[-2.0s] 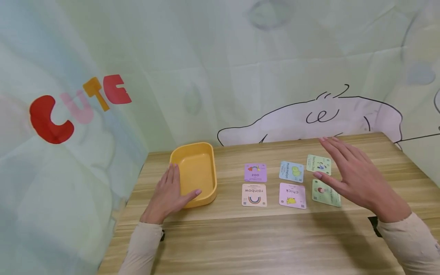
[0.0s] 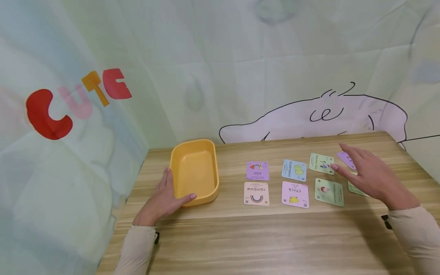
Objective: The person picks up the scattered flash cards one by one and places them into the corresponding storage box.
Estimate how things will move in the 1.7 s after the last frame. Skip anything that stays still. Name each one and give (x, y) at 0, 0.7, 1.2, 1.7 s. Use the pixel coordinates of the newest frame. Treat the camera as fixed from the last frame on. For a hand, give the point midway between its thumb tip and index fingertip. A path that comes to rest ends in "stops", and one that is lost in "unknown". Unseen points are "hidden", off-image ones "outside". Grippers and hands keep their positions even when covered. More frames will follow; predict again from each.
right hand: (326, 155) (338, 166) (342, 175) (344, 182)

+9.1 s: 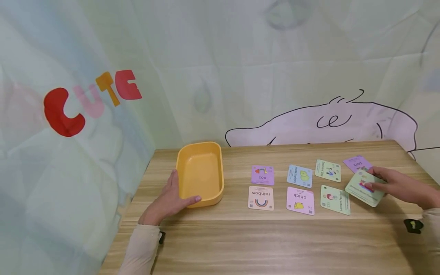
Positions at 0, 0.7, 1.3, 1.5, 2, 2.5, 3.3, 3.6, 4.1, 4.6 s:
light green flash card with a red cake picture: (366, 188) (357, 182) (343, 174) (340, 174) (334, 171) (330, 170) (320, 168) (315, 167) (302, 165) (291, 163)
right hand: (354, 182) (344, 177) (331, 170) (327, 169) (322, 167) (319, 166) (308, 164) (303, 164) (290, 163) (279, 159)

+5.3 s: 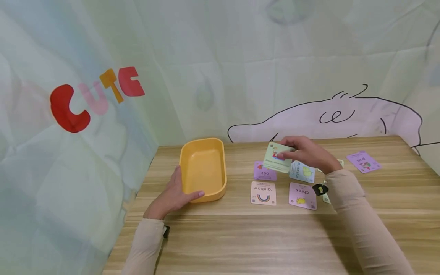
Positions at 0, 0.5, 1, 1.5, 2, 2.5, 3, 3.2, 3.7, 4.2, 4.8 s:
light green flash card with a red cake picture: (278, 157) (266, 158) (254, 161) (243, 162) (233, 162) (225, 164) (221, 164) (219, 164) (213, 163) (208, 164) (204, 168)
right hand: (267, 154) (257, 156) (246, 159) (235, 158) (225, 159) (217, 160) (212, 161) (211, 161) (205, 160) (199, 162) (196, 165)

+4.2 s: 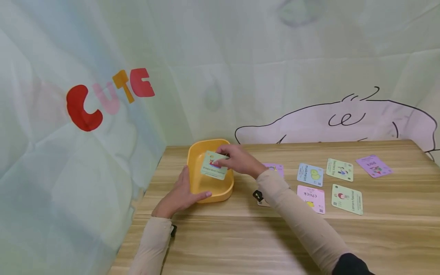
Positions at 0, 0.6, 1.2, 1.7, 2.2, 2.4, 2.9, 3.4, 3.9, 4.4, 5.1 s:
light green flash card with a red cake picture: (215, 165) (212, 169) (211, 171) (210, 172) (209, 172) (209, 171) (209, 171) (209, 171) (210, 177) (208, 185) (208, 185)

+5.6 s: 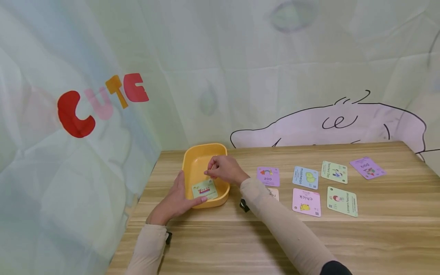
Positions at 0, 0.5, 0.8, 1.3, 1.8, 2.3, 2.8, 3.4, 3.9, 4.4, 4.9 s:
right hand: (200, 172) (200, 172) (200, 172) (200, 171) (206, 171) (226, 170) (249, 167) (283, 164) (315, 155) (341, 150) (353, 154)

